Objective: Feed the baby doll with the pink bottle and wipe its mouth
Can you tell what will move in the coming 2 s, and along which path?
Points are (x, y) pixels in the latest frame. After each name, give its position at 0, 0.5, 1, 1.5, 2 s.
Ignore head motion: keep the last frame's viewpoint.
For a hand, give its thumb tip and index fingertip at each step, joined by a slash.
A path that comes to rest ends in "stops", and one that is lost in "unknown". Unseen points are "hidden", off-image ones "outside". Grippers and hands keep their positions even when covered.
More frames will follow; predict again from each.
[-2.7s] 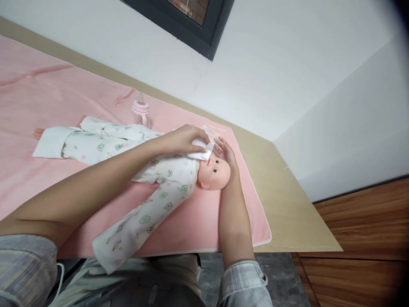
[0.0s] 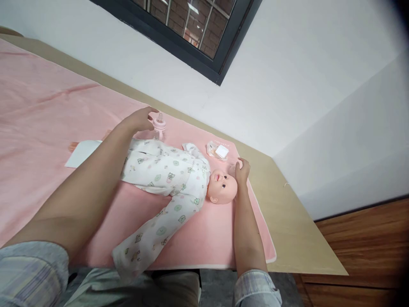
pink baby bottle: (159, 127) (160, 130) (168, 120) (211, 150) (216, 149)
clear bottle cap: (232, 169) (233, 170) (234, 171) (248, 140) (233, 142)
left hand: (154, 130)/(158, 112) (160, 137)/(160, 121) (177, 125)/(167, 110) (212, 156)/(219, 132) (218, 159)/(225, 130)

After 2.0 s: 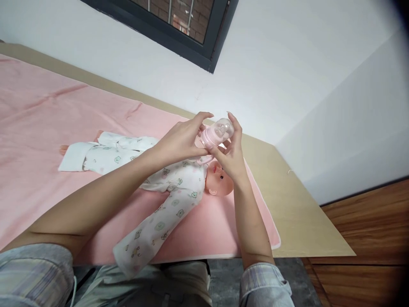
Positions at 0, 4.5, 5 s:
pink baby bottle: (208, 140) (237, 156) (236, 155)
clear bottle cap: (223, 130) (244, 148) (244, 147)
right hand: (209, 143)/(226, 113) (249, 161)/(255, 154) (237, 152)/(251, 142)

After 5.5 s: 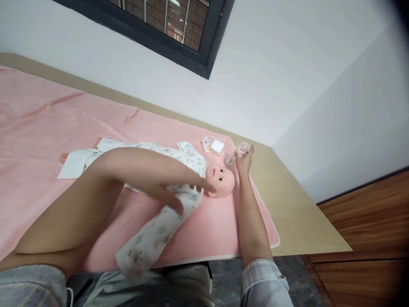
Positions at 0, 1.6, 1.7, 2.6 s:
pink baby bottle: (236, 156) hidden (163, 130) (150, 132)
clear bottle cap: (243, 149) (240, 153) (232, 162) (232, 165)
right hand: (237, 152)/(252, 144) (233, 154)/(243, 148) (230, 161)/(239, 153) (230, 162)/(240, 159)

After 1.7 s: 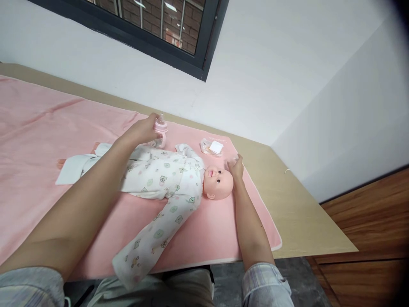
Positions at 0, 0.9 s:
pink baby bottle: (160, 133) (148, 135)
left hand: (167, 135)/(159, 120) (149, 141)/(142, 123)

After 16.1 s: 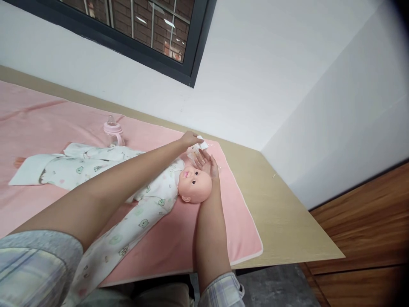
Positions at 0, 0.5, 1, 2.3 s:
white folded wipe: (202, 142) (186, 137) (173, 163) (180, 171)
left hand: (204, 143)/(200, 143) (191, 136)/(194, 137) (180, 158)/(175, 159) (182, 173)/(183, 177)
right hand: (209, 154)/(202, 151) (200, 158)/(192, 160) (206, 156)/(201, 154) (203, 158)/(199, 155)

